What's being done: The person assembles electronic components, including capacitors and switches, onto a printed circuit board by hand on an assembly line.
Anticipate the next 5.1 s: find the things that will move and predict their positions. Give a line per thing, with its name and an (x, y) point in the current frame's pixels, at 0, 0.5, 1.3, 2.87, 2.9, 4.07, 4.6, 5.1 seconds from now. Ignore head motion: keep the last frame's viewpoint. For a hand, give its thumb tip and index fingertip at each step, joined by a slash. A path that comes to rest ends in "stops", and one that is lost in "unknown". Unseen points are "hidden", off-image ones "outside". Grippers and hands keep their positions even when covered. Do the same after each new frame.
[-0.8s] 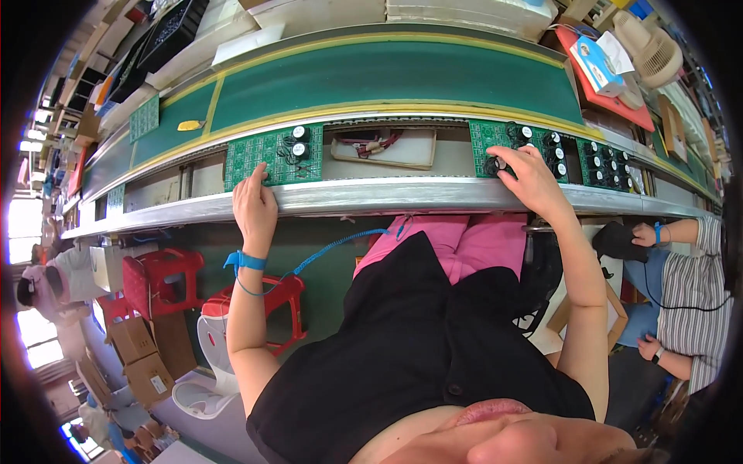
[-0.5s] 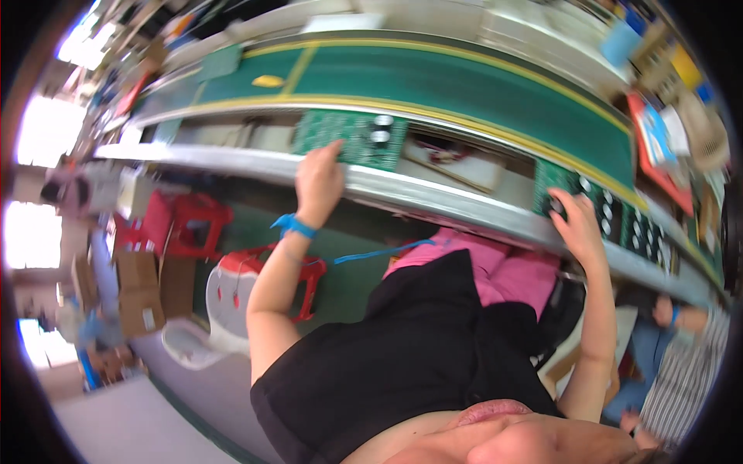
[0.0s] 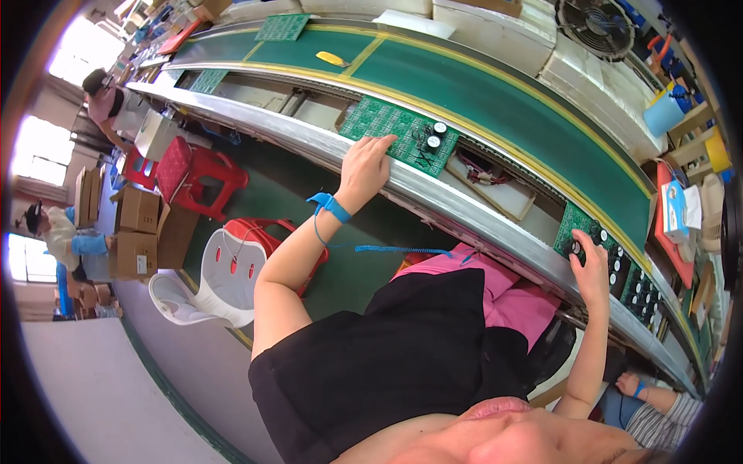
green circuit board with two round buzzers: (399, 135) (427, 144) (446, 154) (446, 155) (446, 155) (452, 156) (502, 184) (523, 195)
left hand: (382, 153)/(395, 137) (399, 162)/(414, 150) (419, 175)/(435, 163) (418, 175)/(433, 168) (417, 175)/(433, 168) (420, 179)/(435, 170) (466, 207)/(486, 198) (489, 219)/(509, 215)
right hand: (574, 258)/(576, 232) (571, 258)/(577, 232) (572, 253)/(577, 236) (570, 254)/(573, 237) (570, 253)/(573, 237) (582, 267)/(589, 247) (584, 291)/(587, 282) (584, 293)/(588, 286)

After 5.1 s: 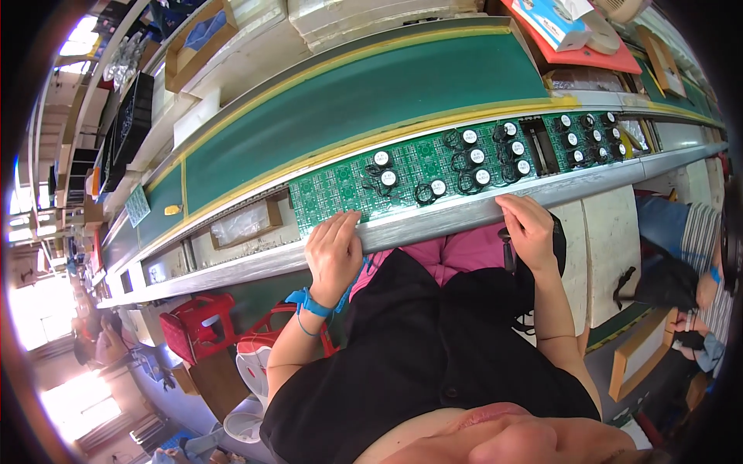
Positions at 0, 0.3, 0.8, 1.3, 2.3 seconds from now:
green circuit board with two round buzzers: (348, 191) (347, 190) (337, 202) stops
left hand: (347, 231)/(358, 214) (342, 233)/(351, 214) (281, 244)/(277, 230) (169, 192)/(167, 187) (140, 192)/(141, 192)
right hand: (507, 206)/(503, 198) (508, 207)/(505, 197) (515, 196)/(509, 186) (526, 188)/(523, 176) (540, 184)/(539, 176)

